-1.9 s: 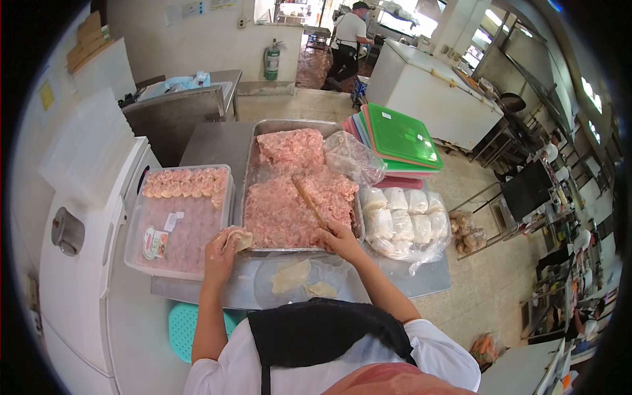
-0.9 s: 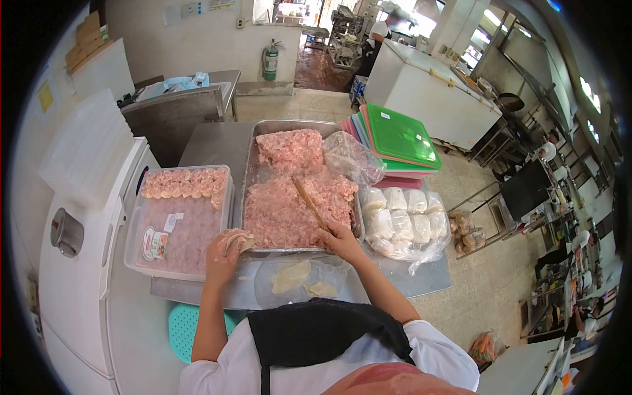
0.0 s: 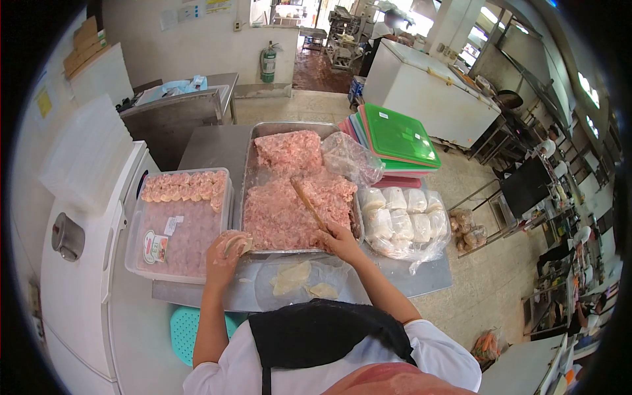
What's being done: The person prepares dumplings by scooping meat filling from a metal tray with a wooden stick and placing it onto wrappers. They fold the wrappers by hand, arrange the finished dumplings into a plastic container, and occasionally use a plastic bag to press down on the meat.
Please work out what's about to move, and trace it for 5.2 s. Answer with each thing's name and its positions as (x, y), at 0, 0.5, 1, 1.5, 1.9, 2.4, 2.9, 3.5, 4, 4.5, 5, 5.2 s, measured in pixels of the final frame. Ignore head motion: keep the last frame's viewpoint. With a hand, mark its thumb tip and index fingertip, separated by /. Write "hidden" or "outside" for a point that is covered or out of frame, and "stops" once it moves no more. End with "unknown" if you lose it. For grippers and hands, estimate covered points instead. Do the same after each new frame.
wooden stick: (309, 205) (308, 204) (309, 205) (388, 130) (420, 96) (322, 192) (330, 193) (330, 192) (330, 193) (329, 194) (297, 208) (290, 209)
dumpling wrapper / dumpling: (240, 243) (240, 244) (242, 243) (242, 243) (241, 244) (240, 251) (242, 248) (242, 246) (241, 245) (235, 238) (270, 266) (272, 266)
left hand: (242, 243)/(242, 238) (236, 241)/(239, 238) (240, 241)/(240, 237) (236, 242)/(240, 238) (238, 243)/(241, 237) (233, 241)/(235, 235) (233, 240)/(236, 235) (236, 240)/(238, 236) (233, 240)/(235, 234) (230, 240)/(233, 234) (268, 263)/(270, 257) (274, 270)/(277, 263)
right hand: (316, 234)/(318, 238) (317, 232)/(318, 239) (317, 232)/(320, 236) (388, 140)/(380, 143) (420, 95)/(411, 94) (331, 214)/(330, 223) (333, 217)/(330, 223) (334, 216)/(331, 225) (332, 218)/(331, 221) (332, 216)/(329, 221) (324, 214)/(321, 208) (312, 212)/(316, 211)

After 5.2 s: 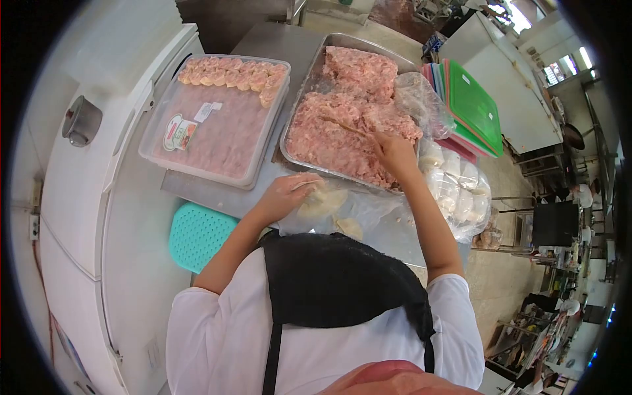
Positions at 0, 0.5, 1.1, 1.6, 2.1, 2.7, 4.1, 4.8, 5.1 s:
wooden stick: (350, 128) (374, 165) (386, 149) (365, 141) (378, 125) (375, 144) (365, 150) (393, 132) (390, 130)
dumpling wrapper / dumpling: (312, 185) (325, 182) (330, 136) (327, 114) (333, 108) (339, 128) (330, 132) (238, 98) (249, 92)
left hand: (314, 189)/(318, 183) (327, 187)/(332, 179) (317, 124)/(329, 123) (295, 96)/(328, 95) (333, 99)/(341, 92) (347, 146)/(343, 117) (340, 152)/(339, 125) (243, 114)/(236, 88) (252, 100)/(242, 65)
right hand: (373, 141)/(377, 141) (380, 171)/(388, 174) (394, 156)/(392, 168) (390, 160)/(390, 148) (403, 151)/(399, 143) (400, 171)/(400, 158) (398, 179)/(397, 165) (397, 161)/(394, 155) (398, 162)/(393, 158)

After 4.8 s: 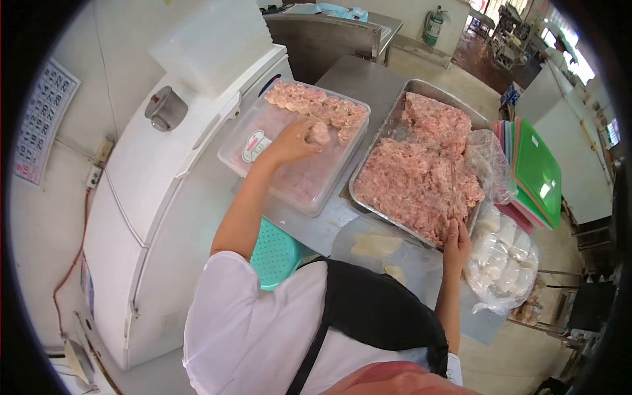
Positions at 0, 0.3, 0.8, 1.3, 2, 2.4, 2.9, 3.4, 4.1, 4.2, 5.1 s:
wooden stick: (454, 192) (452, 190) (456, 193) (454, 193) (447, 187) (441, 200) (444, 221) (451, 215) (464, 205) (457, 205) (429, 222)
dumpling wrapper / dumpling: (318, 132) (328, 129) (334, 129) stops
left hand: (320, 148)/(317, 121) (330, 136)/(325, 100) (328, 135)/(331, 107) (328, 146)/(335, 130) (372, 253)/(380, 246) (378, 238)/(380, 233) (385, 247)/(390, 242) (383, 234)/(388, 225) (386, 250)/(396, 245) (385, 249)/(396, 245) (385, 240)/(391, 236)
right hand: (452, 222)/(451, 215) (453, 222)/(450, 217) (452, 223)/(449, 218) (452, 220)/(448, 216) (457, 206)/(460, 209) (453, 223)/(456, 226) (447, 235)/(451, 239) (454, 228)/(456, 231) (472, 223)/(475, 223) (469, 225)/(474, 226) (440, 233)/(446, 233)

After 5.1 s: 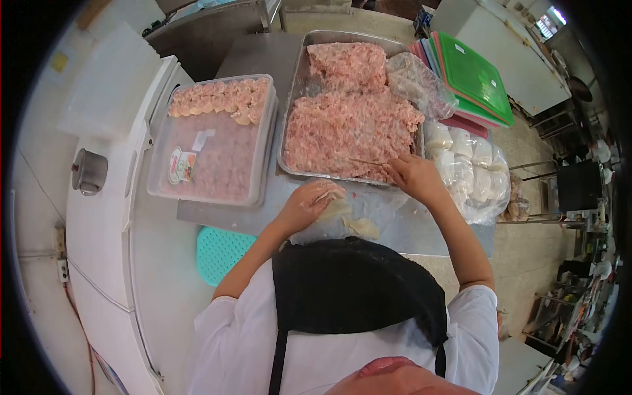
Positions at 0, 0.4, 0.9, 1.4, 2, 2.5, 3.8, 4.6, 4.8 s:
wooden stick: (373, 163) (375, 175) (404, 118) (393, 140) (410, 156) (398, 179) (366, 135) (391, 141) (370, 152)
dumpling wrapper / dumpling: (334, 200) (340, 181) (320, 150) (321, 157) (335, 196) (352, 193) (327, 115) (336, 139) (335, 146)
left hand: (334, 200)/(340, 193) (338, 184)/(341, 174) (315, 148)/(315, 142) (318, 154)/(320, 149) (336, 197)/(341, 193) (352, 195)/(357, 186) (298, 92)/(329, 94) (344, 158)/(343, 133) (351, 162)/(356, 142)
right hand: (390, 170)/(396, 167) (391, 177)/(399, 180) (426, 127)/(428, 129) (411, 153)/(416, 155) (420, 159)/(427, 162) (406, 182)/(413, 184) (396, 158)/(394, 142) (429, 162)/(423, 159) (405, 175)/(399, 163)

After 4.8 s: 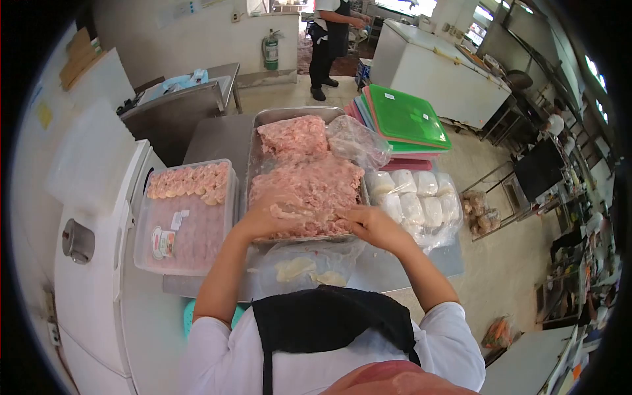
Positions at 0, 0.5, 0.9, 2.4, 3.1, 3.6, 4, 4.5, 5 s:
wooden stick: (314, 211) (340, 206) (319, 209) (321, 216) (311, 220) (314, 212) (304, 220) (324, 207) (335, 198)
dumpling wrapper / dumpling: (284, 212) (277, 209) (287, 211) (289, 213) (280, 215) (280, 213) (278, 216) (238, 203) (181, 207)
left hand: (299, 223)/(301, 206) (291, 217)/(284, 188) (305, 222)/(303, 204) (303, 226)/(298, 204) (293, 227)/(290, 206) (293, 225)/(286, 204) (295, 227)/(291, 211) (252, 223)/(246, 201) (190, 211)/(177, 196)
right hand: (347, 223)/(340, 214) (362, 217)/(360, 211) (351, 227)/(351, 213) (355, 228)/(352, 216) (345, 233)/(341, 220) (348, 225)/(346, 211) (341, 228)/(339, 215) (342, 219)/(340, 212) (346, 214)/(341, 216)

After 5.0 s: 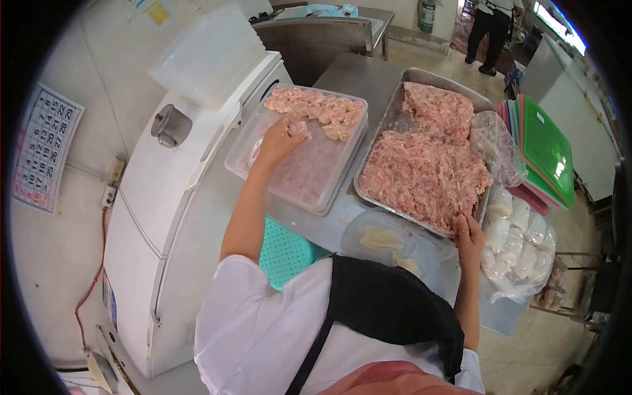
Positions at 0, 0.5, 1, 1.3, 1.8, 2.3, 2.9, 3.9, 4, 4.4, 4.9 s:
wooden stick: (458, 196) (456, 188) (456, 188) (442, 193) (461, 194) (472, 210) (463, 204) (452, 219) (458, 219) (457, 212) (460, 232)
dumpling wrapper / dumpling: (298, 128) (318, 127) stops
dumpling wrapper: (381, 238) (381, 238) (381, 238) (381, 238) (392, 242) (394, 233) (388, 234) (400, 231) (402, 230) (403, 229) (399, 248)
left hand: (305, 136)/(297, 116) (325, 133)/(317, 109) (307, 128)/(305, 106) (394, 198)/(404, 182) (389, 251)/(398, 244) (391, 236)/(394, 226) (389, 231)/(394, 228) (396, 235)/(402, 228) (400, 234)/(403, 223) (400, 233)/(401, 223) (400, 265)/(404, 253)
right hand: (461, 217)/(454, 216) (459, 220)/(455, 217) (458, 220)/(454, 217) (449, 214)/(452, 204) (467, 207)/(472, 213) (467, 219)/(473, 221) (472, 209)/(477, 208) (457, 221)/(459, 219) (460, 217)/(465, 218) (460, 219)/(466, 220) (466, 235)/(471, 239)

